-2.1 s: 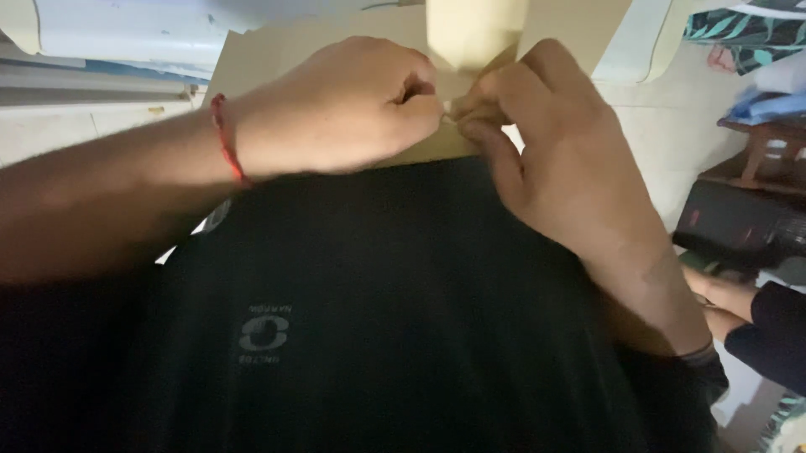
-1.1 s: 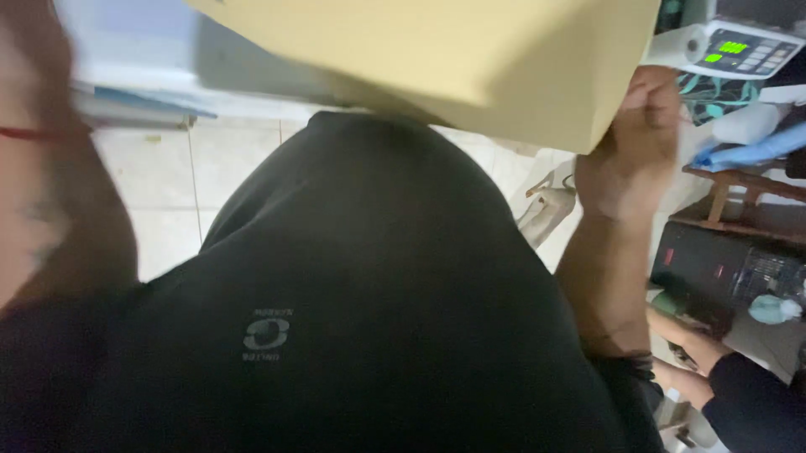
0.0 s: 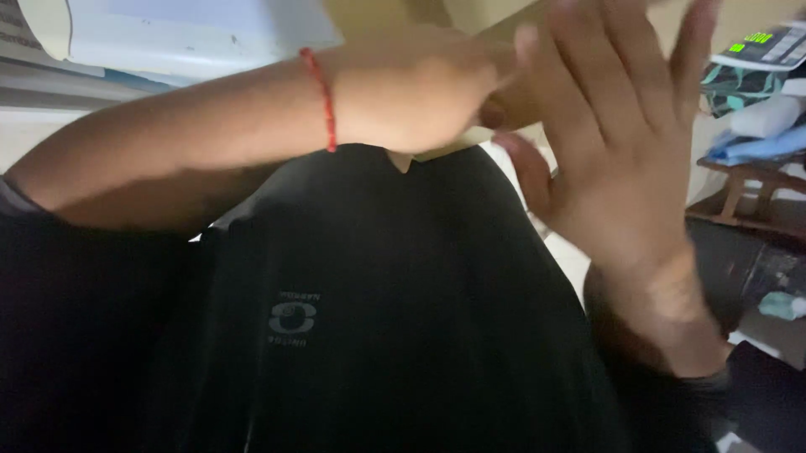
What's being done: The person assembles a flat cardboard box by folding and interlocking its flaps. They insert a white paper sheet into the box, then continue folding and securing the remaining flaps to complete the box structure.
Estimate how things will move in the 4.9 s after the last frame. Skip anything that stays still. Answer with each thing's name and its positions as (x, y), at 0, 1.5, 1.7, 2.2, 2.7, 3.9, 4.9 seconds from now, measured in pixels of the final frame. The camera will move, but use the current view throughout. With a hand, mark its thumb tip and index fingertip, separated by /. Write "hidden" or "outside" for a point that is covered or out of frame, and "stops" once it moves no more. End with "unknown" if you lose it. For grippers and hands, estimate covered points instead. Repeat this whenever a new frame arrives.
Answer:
brown cardboard box: (472, 63) (517, 74) (514, 75) (516, 66) stops
left hand: (480, 102)/(492, 91) (432, 121)/(425, 86) (425, 117)/(414, 79) (433, 120)/(419, 82) (424, 113)/(413, 78) (427, 120)/(418, 84) (436, 113)/(433, 77)
right hand: (494, 136)/(524, 33) (461, 117)/(491, 128) (461, 116)/(466, 127) (466, 121)/(497, 126) (459, 110)/(476, 124) (459, 139)/(487, 140) (478, 138)/(496, 136)

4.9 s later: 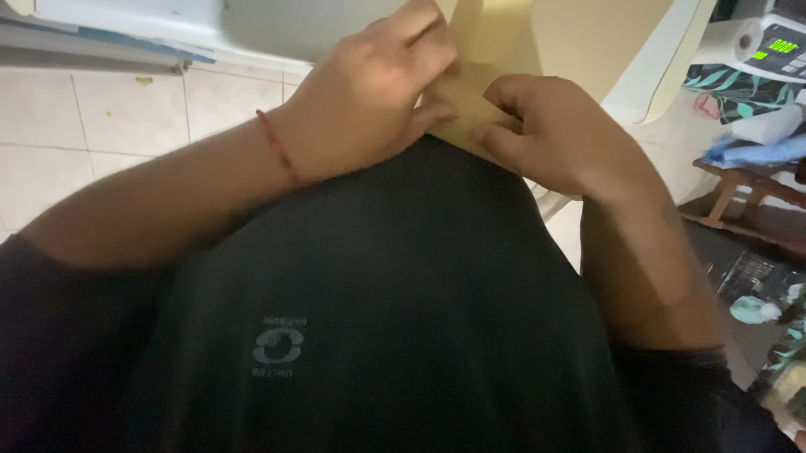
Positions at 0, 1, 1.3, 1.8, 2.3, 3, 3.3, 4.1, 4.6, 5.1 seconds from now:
brown cardboard box: (535, 60) (541, 69) (534, 69) (534, 70) (578, 56) (541, 81) (521, 85) (531, 89) (523, 86) (532, 87)
left hand: (444, 108)/(441, 70) (442, 106)/(449, 111) (443, 88)/(432, 83) (446, 115)/(460, 94) (428, 41)/(422, 38) (480, 119)/(491, 90) (470, 105)/(442, 76) (482, 123)/(463, 111) (482, 112)/(458, 111) (478, 135)/(493, 85)
right hand: (489, 135)/(509, 134) (486, 114)/(507, 140) (498, 119)/(516, 136) (554, 168)/(560, 157) (661, 164)/(649, 152) (497, 112)/(503, 125) (491, 102)/(483, 116) (503, 119)/(491, 121) (502, 127)/(505, 136) (503, 124)/(510, 134)

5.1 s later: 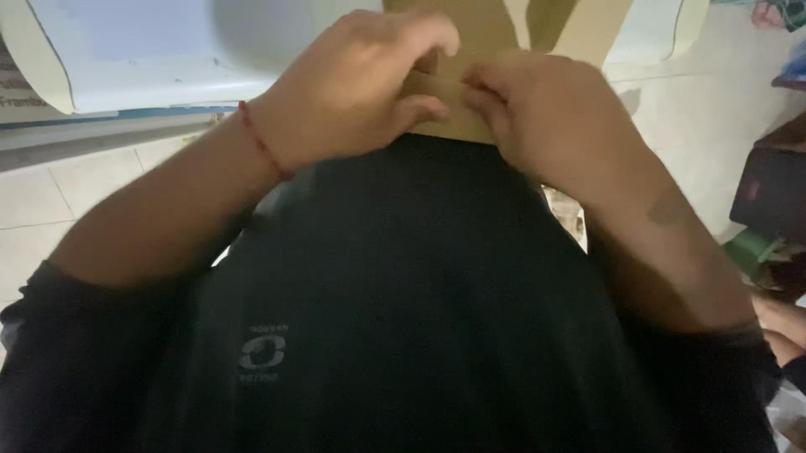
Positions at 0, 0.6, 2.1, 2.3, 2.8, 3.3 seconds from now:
brown cardboard box: (489, 48) (464, 60) (429, 61) (426, 60) (431, 61) (424, 60)
left hand: (446, 112)/(439, 58) (419, 88)/(413, 61) (444, 104)/(413, 117) (438, 101)/(414, 125) (448, 114)/(407, 127) (435, 128)/(405, 130)
right hand: (471, 94)/(485, 103) (533, 113)/(529, 85) (494, 125)/(512, 128) (516, 114)/(533, 125) (476, 131)/(487, 123) (478, 121)/(490, 116)

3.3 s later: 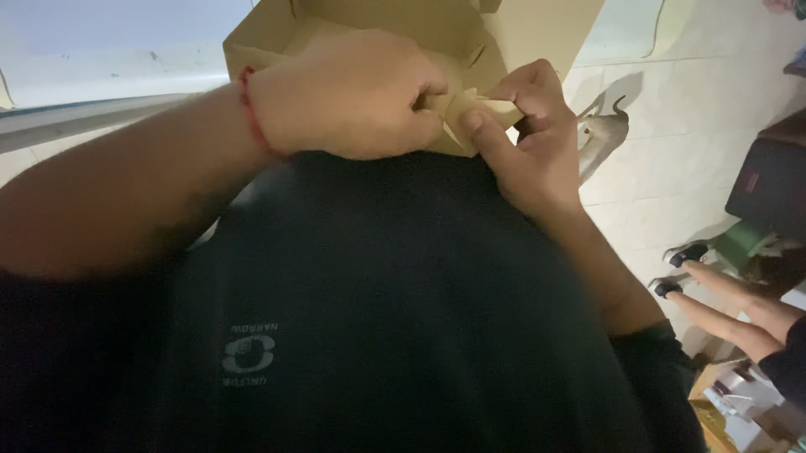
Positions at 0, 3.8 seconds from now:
brown cardboard box: (416, 44) outside
right hand: (470, 111)/(483, 107) (484, 62)/(490, 61)

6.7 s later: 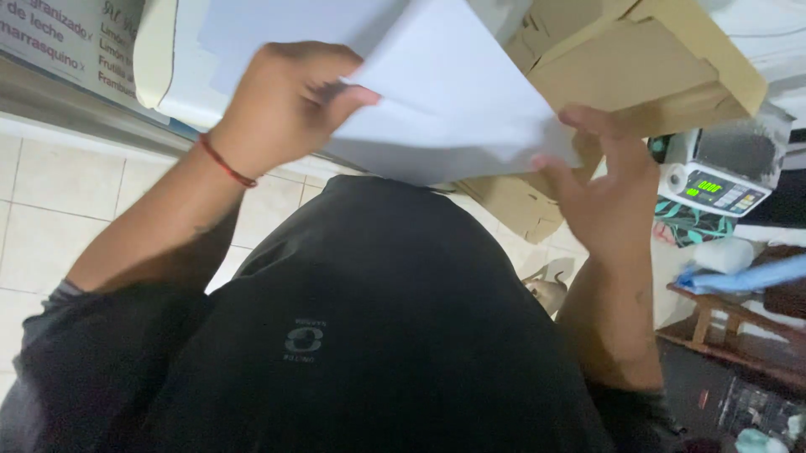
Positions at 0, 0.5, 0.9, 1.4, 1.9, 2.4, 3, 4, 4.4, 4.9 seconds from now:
white paper sheet: (447, 107) (474, 146) (488, 124) (489, 81) (468, 125) (483, 91) (487, 134) (461, 113) (439, 124) (492, 87)
left hand: (380, 99)/(360, 102) (427, 135)/(414, 137) (392, 76)/(373, 66) (387, 63)/(392, 64) (440, 124)/(443, 32) (438, 97)/(458, 108) (451, 116)/(438, 136) (441, 85)/(410, 115) (435, 72)/(402, 116) (427, 87)/(422, 93)
right hand: (537, 157)/(568, 119) (501, 149)/(539, 92) (622, 113)/(641, 111) (631, 124)/(662, 89) (561, 144)/(569, 99) (515, 140)/(552, 94) (488, 133)/(512, 67) (564, 127)/(547, 117) (526, 142)/(499, 148) (566, 109)/(579, 92)

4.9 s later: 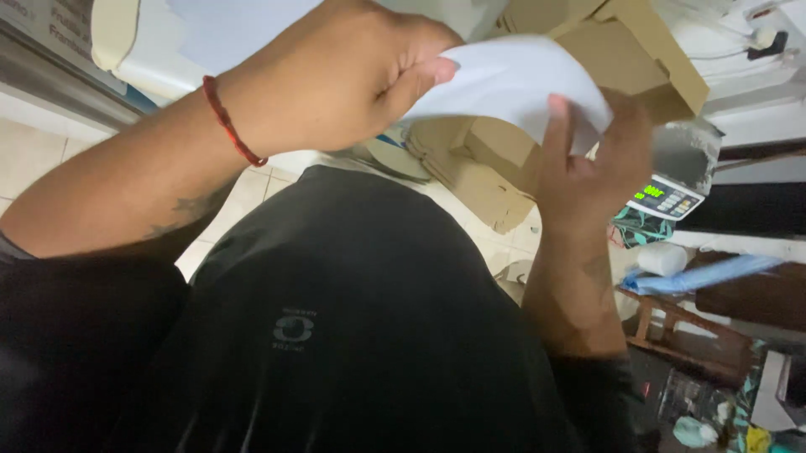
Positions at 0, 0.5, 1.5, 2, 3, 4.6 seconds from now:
white paper sheet: (504, 78) (493, 110) (445, 137) (447, 137) (453, 142) (430, 119)
left hand: (443, 71)/(435, 78) (432, 66)/(442, 78) (426, 123)/(394, 133) (407, 113)/(399, 100) (422, 107)/(404, 110) (468, 68)/(443, 83)
right hand: (569, 106)/(583, 91) (527, 139)/(512, 152) (446, 143)/(495, 87) (517, 98)/(518, 105) (524, 99)/(536, 109) (492, 144)/(492, 155)

